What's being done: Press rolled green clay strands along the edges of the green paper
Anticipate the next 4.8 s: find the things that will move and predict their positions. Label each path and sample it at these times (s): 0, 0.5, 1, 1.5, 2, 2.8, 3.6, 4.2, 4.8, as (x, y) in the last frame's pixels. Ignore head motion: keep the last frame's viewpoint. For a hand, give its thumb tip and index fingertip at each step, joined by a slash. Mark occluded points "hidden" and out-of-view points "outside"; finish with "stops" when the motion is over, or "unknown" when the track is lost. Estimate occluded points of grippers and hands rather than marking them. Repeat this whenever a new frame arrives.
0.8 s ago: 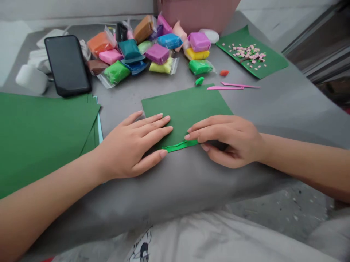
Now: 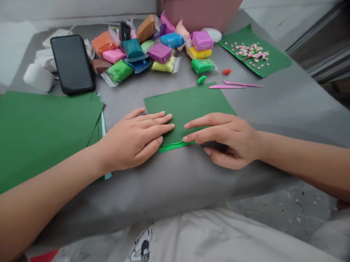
right hand: (206, 144)/(190, 148) (208, 140)/(195, 139) (211, 140)/(194, 141) (205, 150)/(185, 148) (206, 149)/(186, 144) (201, 154)/(180, 148) (203, 152)/(184, 142) (198, 155)/(175, 143) (197, 162)/(171, 151)

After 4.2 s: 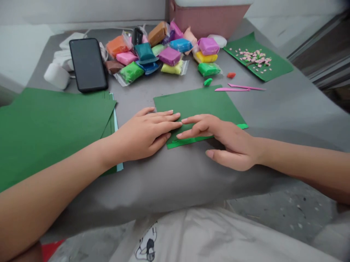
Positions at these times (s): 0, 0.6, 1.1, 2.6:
right hand: (205, 151)/(184, 139) (204, 158)/(180, 146) (203, 162)/(175, 147) (199, 162)/(173, 144)

